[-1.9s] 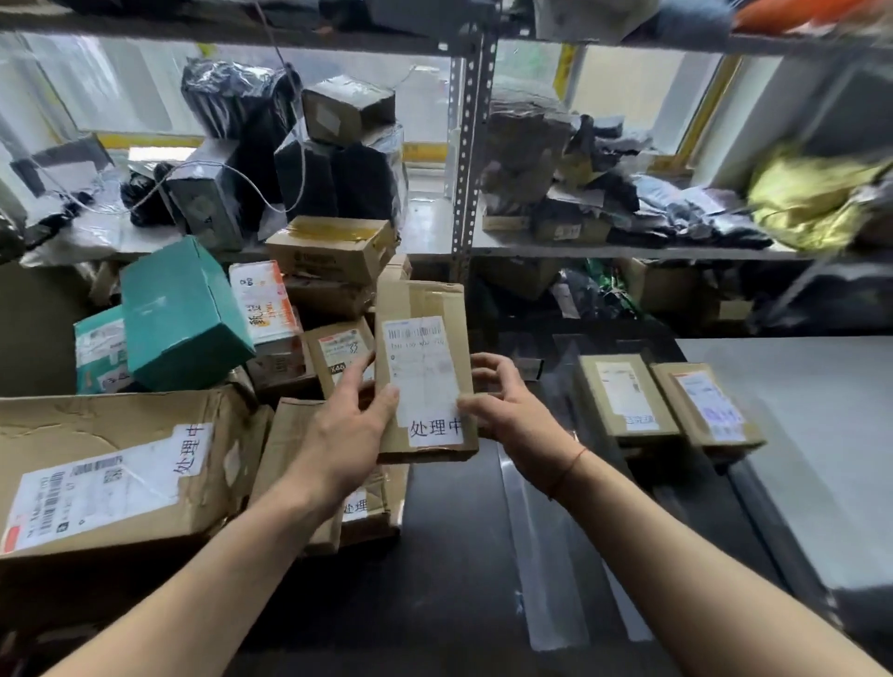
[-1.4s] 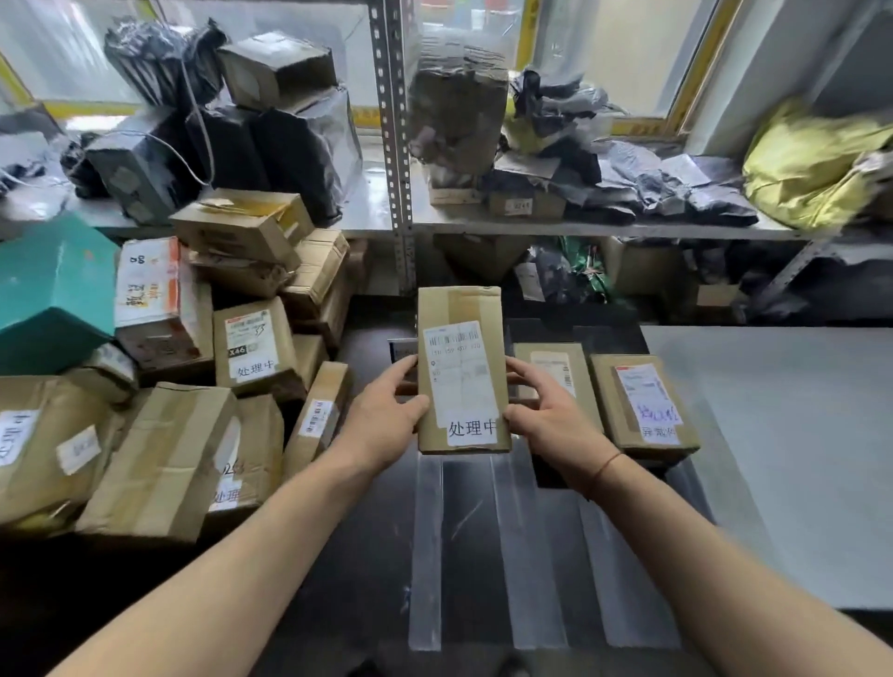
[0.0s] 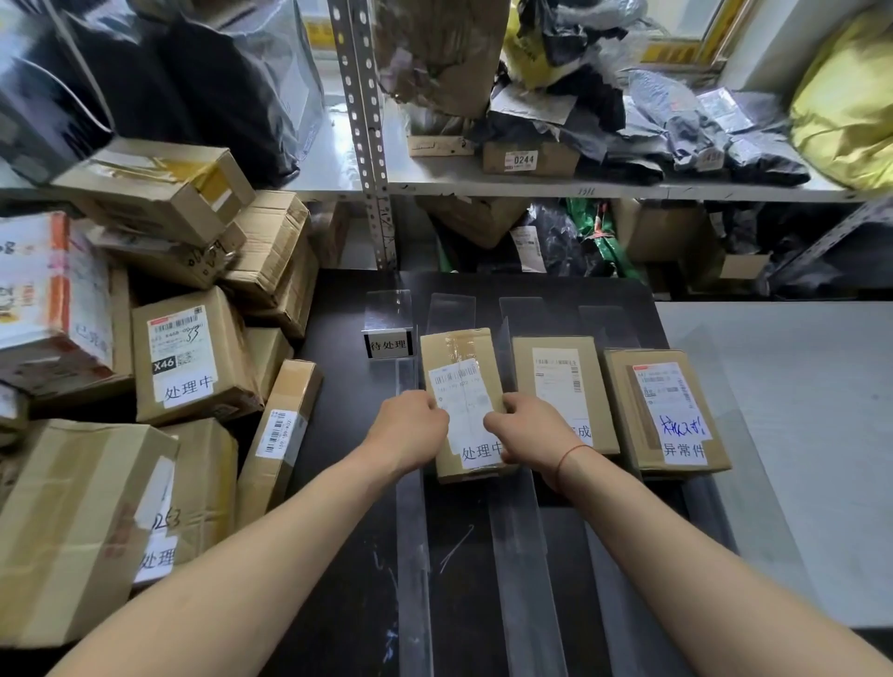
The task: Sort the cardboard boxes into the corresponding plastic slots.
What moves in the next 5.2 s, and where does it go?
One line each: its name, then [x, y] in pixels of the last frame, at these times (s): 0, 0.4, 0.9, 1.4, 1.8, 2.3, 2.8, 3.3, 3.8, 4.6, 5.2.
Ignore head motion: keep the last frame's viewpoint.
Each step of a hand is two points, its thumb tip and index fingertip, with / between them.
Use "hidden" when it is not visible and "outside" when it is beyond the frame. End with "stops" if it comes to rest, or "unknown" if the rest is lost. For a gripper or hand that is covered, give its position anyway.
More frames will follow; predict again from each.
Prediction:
left hand: [432, 409]/[442, 424] [444, 361]/[461, 393] [449, 363]/[473, 382] [417, 391]/[405, 376] [418, 453]/[413, 460] [413, 453]/[410, 454] [335, 448]/[336, 448] outside outside outside outside
right hand: [486, 418]/[486, 423] [484, 391]/[471, 397] [478, 391]/[468, 394] [452, 436]/[460, 409] [412, 537]/[418, 519] [406, 534]/[413, 511] [384, 466]/[380, 478] [151, 451]/[156, 433] outside outside outside

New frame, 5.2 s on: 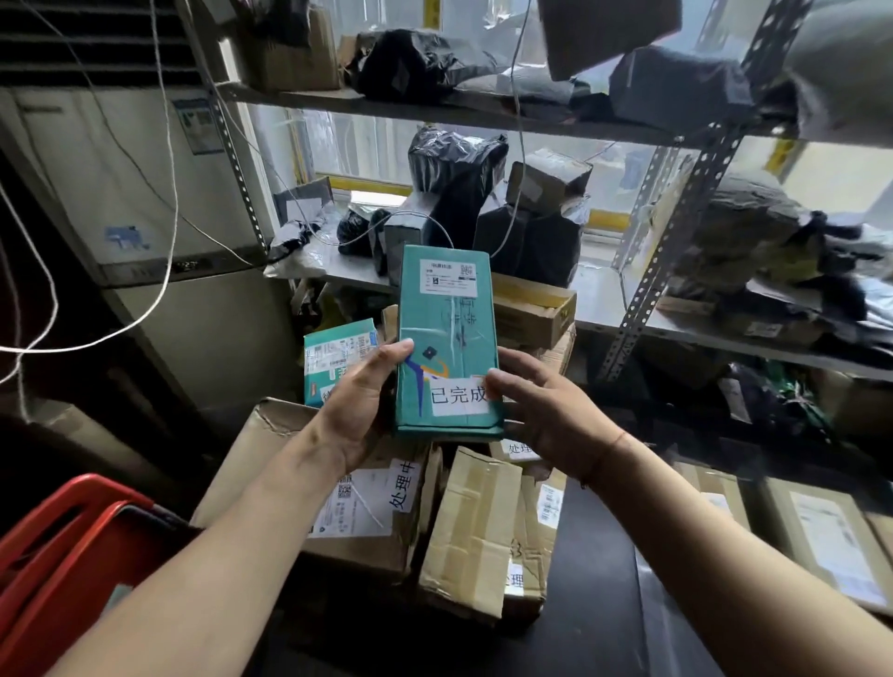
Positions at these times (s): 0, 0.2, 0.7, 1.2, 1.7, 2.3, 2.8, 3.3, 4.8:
long teal box: [448, 342] [448, 348] [525, 379] [718, 465] [852, 515] [830, 521] [832, 509] stops
left hand: [409, 344]/[422, 344] [409, 354]/[423, 352] [502, 398]/[513, 369] [758, 512]/[753, 470] outside/[885, 502] [856, 533]/[825, 498] [848, 514]/[835, 503] [742, 519]/[715, 497] [435, 370]/[425, 360]
right hand: [491, 374]/[481, 352] [492, 385]/[484, 359] [594, 425]/[591, 405] [877, 553]/[857, 512] outside outside outside [852, 529]/[821, 513] [429, 375]/[471, 359]

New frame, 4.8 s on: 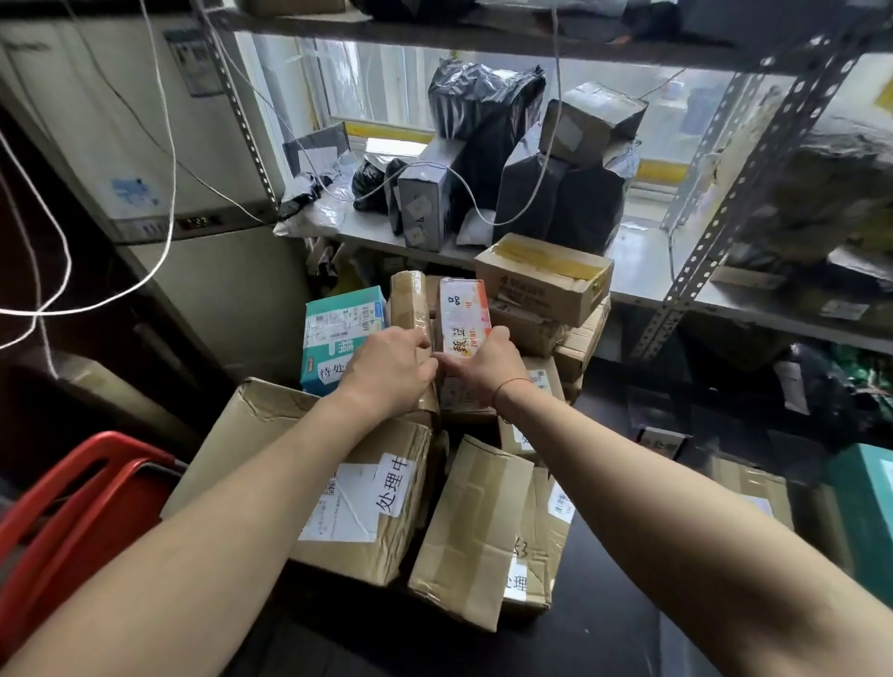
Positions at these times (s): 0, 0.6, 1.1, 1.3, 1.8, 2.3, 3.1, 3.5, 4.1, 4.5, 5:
orange and white box: [465, 332] [515, 308] [493, 320] [499, 317] [481, 326] [499, 345] [706, 418] outside outside outside outside
left hand: [437, 354]/[428, 340] [460, 331]/[441, 309] [496, 322]/[463, 323] [468, 312]/[468, 323] [467, 337]/[470, 337] [458, 337]/[470, 332] [686, 418]/[703, 397] outside outside outside outside
right hand: [433, 356]/[484, 338] [536, 325]/[539, 332] [521, 353]/[518, 333] [514, 356]/[504, 342] [548, 354]/[526, 333] [533, 388]/[529, 352] [785, 514]/[770, 449] outside outside outside outside

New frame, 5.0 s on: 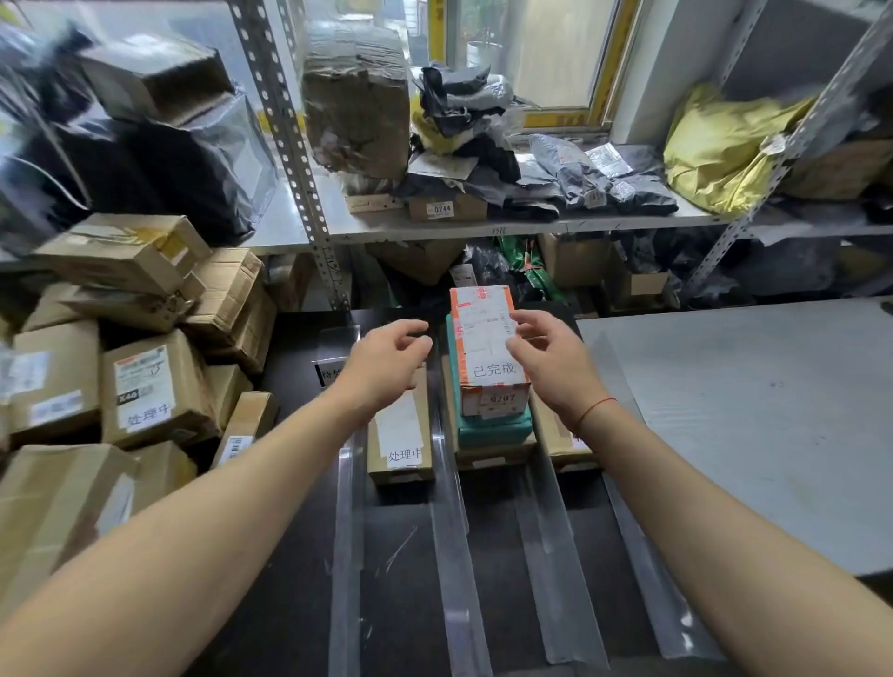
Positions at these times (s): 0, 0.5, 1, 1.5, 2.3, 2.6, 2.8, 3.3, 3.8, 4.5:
large brown cardboard box: outside outside outside outside outside outside outside outside [176, 313] [376, 335]
left hand: [425, 335]/[425, 318] [248, 387]/[255, 367] outside outside outside outside outside outside outside [295, 395]/[285, 353]
right hand: [511, 335]/[509, 317] [366, 368]/[349, 362] [39, 422]/[15, 418] outside outside outside outside outside [98, 412]/[135, 377] [407, 388]/[412, 354]

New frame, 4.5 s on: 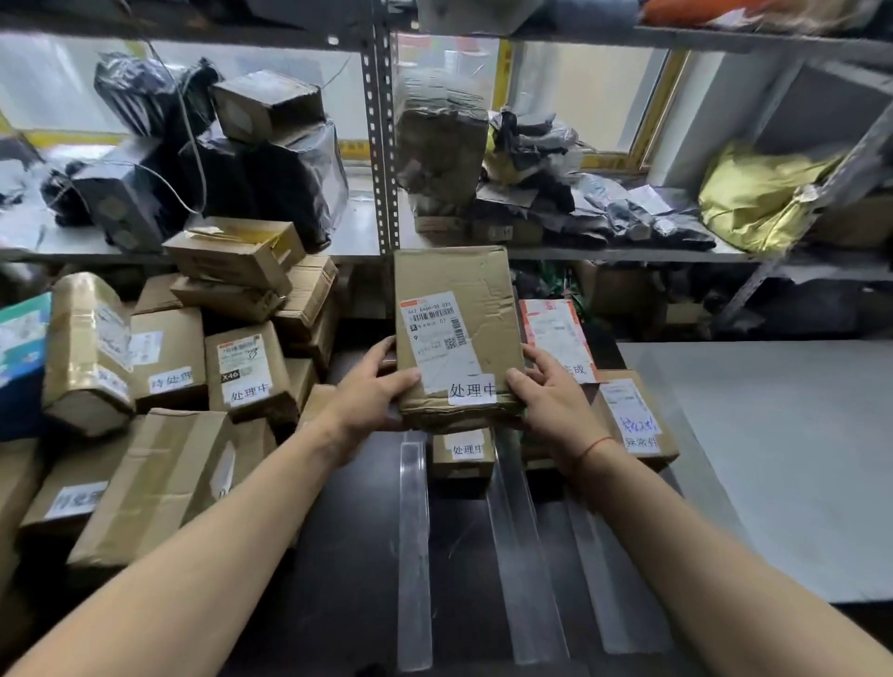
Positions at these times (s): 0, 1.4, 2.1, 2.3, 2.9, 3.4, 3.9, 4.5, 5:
large brown cardboard box: [458, 335] [456, 351] [465, 376] [468, 378] [462, 384] [462, 384] [461, 385] [464, 374] [464, 374]
left hand: [417, 372]/[401, 338] [415, 368]/[424, 355] [432, 388]/[433, 368] [433, 389]/[434, 367] [430, 394]/[420, 371] [430, 390]/[419, 365] [431, 396]/[421, 371] [424, 384]/[410, 365] [347, 417]/[342, 409]
right hand: [510, 372]/[512, 345] [486, 374]/[501, 352] [498, 403]/[503, 387] [498, 407]/[503, 389] [492, 407]/[503, 387] [495, 409]/[505, 387] [496, 409]/[504, 387] [491, 396]/[499, 372] [419, 392]/[419, 401]

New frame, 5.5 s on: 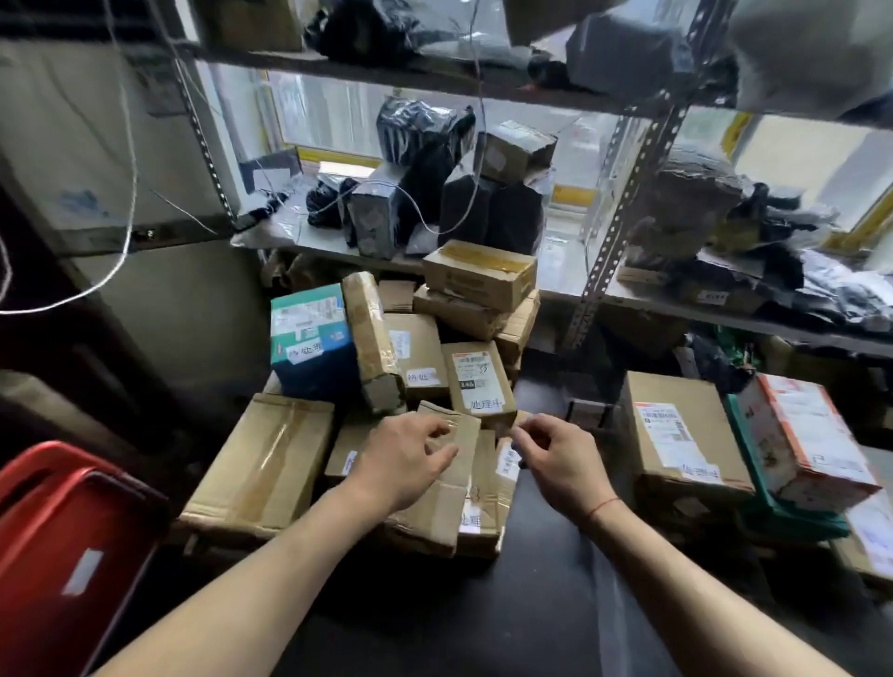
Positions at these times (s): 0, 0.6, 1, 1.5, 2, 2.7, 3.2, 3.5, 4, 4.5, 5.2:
teal and blue box: [313, 339] [313, 339] [309, 331] [310, 336] [303, 322] [281, 318] [257, 273] [282, 251] [333, 263] [419, 292] [598, 357]
narrow tape-wrapped brown parcel: [373, 342] [373, 342] [373, 342] [373, 342] [373, 342] [362, 351] [358, 354] [363, 369] [361, 385] [334, 348] [334, 348]
left hand: [456, 440]/[449, 421] [315, 387]/[290, 379] [309, 376]/[269, 317] [293, 369]/[275, 319] [285, 358]/[259, 307] [258, 353]/[229, 297] [233, 314]/[192, 254] [257, 291]/[219, 226] [302, 302]/[272, 235] [388, 329]/[348, 258] [545, 370]/[561, 345]
right hand: [514, 430]/[511, 443] [387, 380]/[396, 374] [322, 355]/[315, 307] [327, 337]/[321, 314] [318, 334]/[334, 286] [293, 318]/[302, 299] [316, 369]/[311, 330] [311, 375]/[306, 342] [341, 363]/[348, 356] [436, 306]/[443, 284] [649, 383]/[636, 349]

